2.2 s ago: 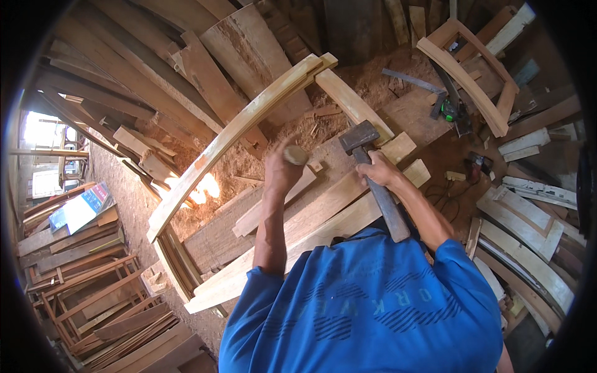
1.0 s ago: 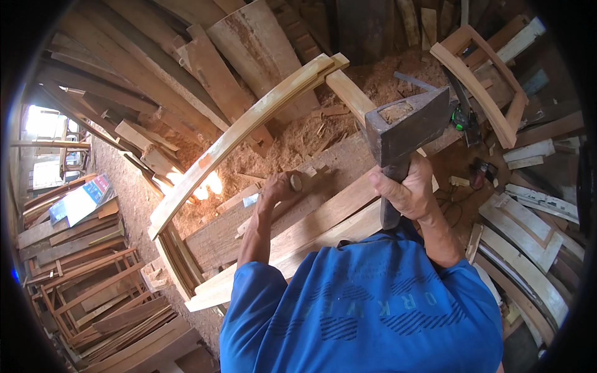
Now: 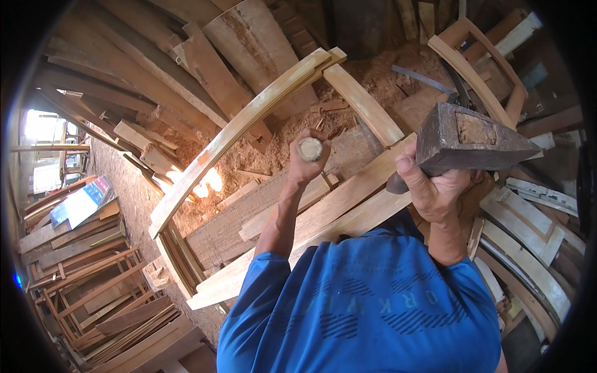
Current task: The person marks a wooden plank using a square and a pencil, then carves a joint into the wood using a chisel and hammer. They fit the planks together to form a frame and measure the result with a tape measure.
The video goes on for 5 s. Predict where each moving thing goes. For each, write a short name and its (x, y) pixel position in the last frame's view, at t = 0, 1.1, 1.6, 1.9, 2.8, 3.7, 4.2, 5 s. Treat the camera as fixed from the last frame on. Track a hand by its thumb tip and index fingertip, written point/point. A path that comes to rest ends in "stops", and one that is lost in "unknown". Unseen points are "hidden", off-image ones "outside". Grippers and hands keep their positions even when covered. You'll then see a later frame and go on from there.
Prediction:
heavy hammer with dark handle: (452, 149) (401, 145) (359, 148) (371, 147) (391, 160) (381, 163) stops
chisel with mushroomed handle end: (310, 151) (307, 160) (323, 159) (290, 156) (381, 187) (374, 195) stops
left hand: (328, 144)/(322, 142) (329, 150)/(324, 149) (340, 156)/(337, 145) (308, 143)/(301, 141) (306, 206)/(300, 179) (323, 190)/(320, 176) (317, 182)/(305, 163) (321, 197)/(306, 166)
right hand: (403, 158)/(409, 155) (375, 155)/(377, 133) (361, 163)/(360, 148) (357, 162)/(359, 146) (379, 164)/(375, 160) (370, 174)/(368, 170) stops

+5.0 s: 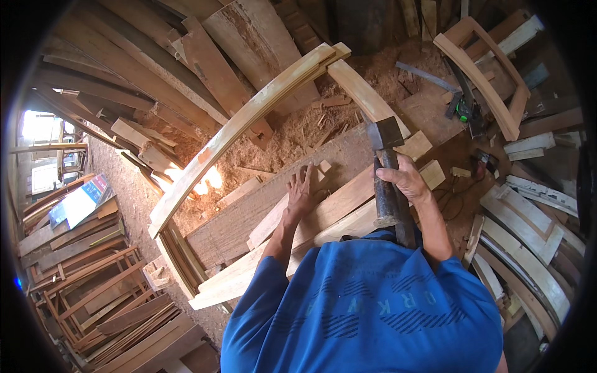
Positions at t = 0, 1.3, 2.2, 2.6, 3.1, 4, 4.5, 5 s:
heavy hammer with dark handle: (391, 162) (443, 121) (447, 129) stops
chisel with mushroomed handle end: (383, 196) (444, 152) (446, 147) stops
short wooden plank with tenons: (283, 211) (279, 204) (280, 207) (284, 209) (292, 143) (343, 133) (339, 138) (334, 142)
left hand: (325, 195)/(310, 163) (313, 178)/(297, 177) (314, 181)/(301, 170) (300, 209)/(297, 193) (300, 157)/(279, 136) (348, 120)/(311, 72) (335, 112)/(321, 70) (346, 115)/(289, 92)
right hand: (380, 172)/(377, 168) (437, 133)/(439, 122) (329, 168)/(326, 155) (334, 163)/(332, 159) (295, 191)/(291, 149) (353, 200)/(331, 174) (346, 200)/(329, 161) (343, 202)/(328, 159)

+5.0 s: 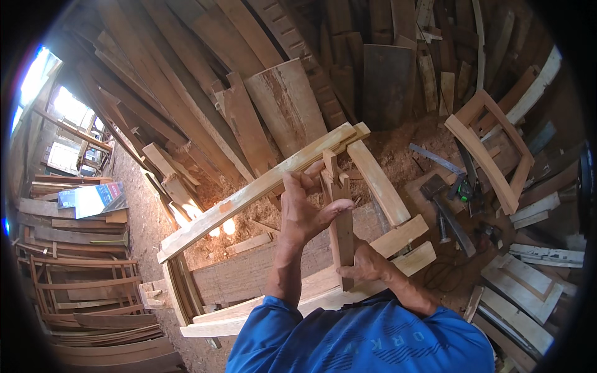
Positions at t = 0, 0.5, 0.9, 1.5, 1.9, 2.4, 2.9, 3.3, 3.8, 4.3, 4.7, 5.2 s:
short wooden plank with tenons: (340, 224) (341, 221) (338, 217) (356, 219) (346, 223) (354, 197) (382, 192) (380, 192) (379, 192) (379, 189) (376, 189) (380, 194)
left hand: (351, 206)/(310, 180) (345, 195)/(309, 158) (322, 177)/(317, 171) (350, 198)/(351, 190) (345, 201)/(354, 203) (350, 206)/(348, 195) (312, 171)/(301, 146) (311, 170)/(304, 148) (311, 171)/(305, 149) (316, 177)/(309, 156) stops
right hand: (340, 272)/(334, 235) (342, 273)/(330, 238) (352, 241)/(340, 226) (368, 218)/(355, 216) (381, 230)/(389, 198) (394, 216)/(402, 206) (395, 196)/(404, 191) (392, 195)/(400, 190) (392, 196)/(398, 192) (383, 208)/(397, 191) (378, 207)/(394, 190) (409, 216)/(424, 197)

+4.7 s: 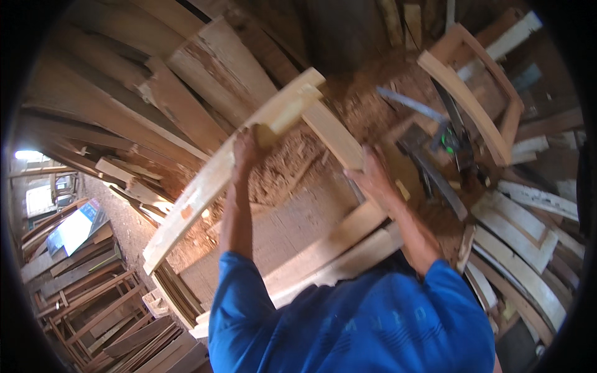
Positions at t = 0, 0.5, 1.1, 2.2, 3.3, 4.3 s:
short wooden plank with tenons: (343, 147) (349, 155) (350, 157) (349, 161) (346, 158) (349, 168)
long pale wooden rail: (308, 281) (308, 281) (324, 272) (322, 269) stops
right hand: (348, 172)/(364, 148) (387, 179)/(402, 154) (415, 207)/(412, 204) (405, 207)/(407, 197) (371, 214)/(386, 188) (424, 195)/(418, 193)

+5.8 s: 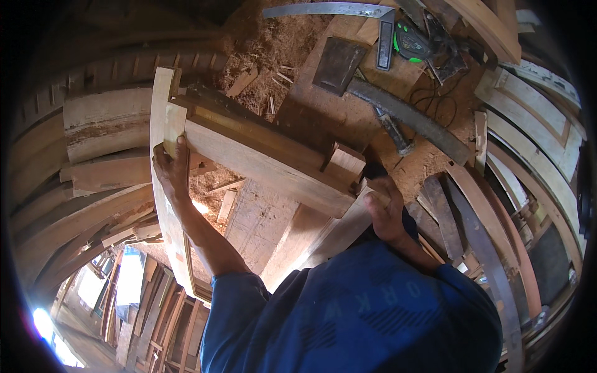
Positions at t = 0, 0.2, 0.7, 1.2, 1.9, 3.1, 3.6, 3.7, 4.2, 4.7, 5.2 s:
short wooden plank with tenons: (269, 168) (269, 168) (271, 175) (277, 172) (264, 188) (253, 202) stops
long wooden rail with paint patches: (174, 205) (175, 204) (172, 166) (177, 208) (181, 223) (183, 218) (181, 228) (181, 226) (178, 239) (183, 227) (182, 216)
green and black tape measure: (410, 42) (410, 42) (410, 42) (410, 42) (410, 42) (406, 36) (410, 73) (343, 116) (196, 180) (301, 200) (274, 173)
left hand: (181, 137)/(167, 142) (180, 139)/(170, 143) (178, 147)/(170, 151) (186, 137)/(175, 144) (186, 132)/(180, 129) (188, 126)/(180, 129) (174, 142)/(180, 140) (176, 144)/(183, 139) (188, 159)/(200, 146) (198, 151)/(198, 137) (189, 131)/(175, 117)
right hand: (367, 197)/(371, 184) (367, 202)/(373, 187) (367, 224)/(371, 196) (368, 210)/(368, 193) (375, 188)/(371, 172) (406, 57)/(401, 11) (408, 77)/(398, 35) (348, 103)/(330, 71) (197, 188)/(182, 145) (292, 206)/(286, 169) (262, 181)/(274, 152)

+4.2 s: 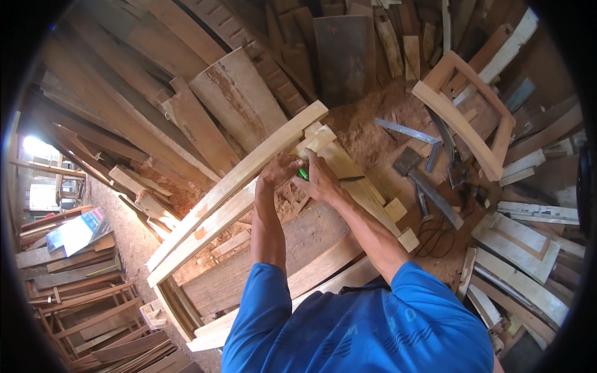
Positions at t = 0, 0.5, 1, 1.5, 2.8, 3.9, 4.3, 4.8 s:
long wooden rail with paint patches: (230, 210) (233, 209) (235, 203) (240, 200) (238, 201) (242, 198) (243, 195) (235, 202)
green and black tape measure: (303, 173) (374, 209) (359, 194) (409, 274) (422, 257) (407, 267) (428, 265) (365, 208)
left hand: (302, 160)/(305, 162) (302, 163)/(300, 159) (296, 151)/(294, 137) (294, 151)/(295, 139) (297, 151)/(293, 139) (306, 148)/(289, 142) (306, 150)/(291, 142) (313, 155)/(294, 142)
right hand: (296, 179)/(309, 148) (363, 215)/(365, 196) (347, 196)/(357, 189) (401, 282)/(409, 265) (417, 257)/(422, 243) (404, 249)/(403, 248) (424, 245)/(426, 249) (350, 193)/(356, 191)

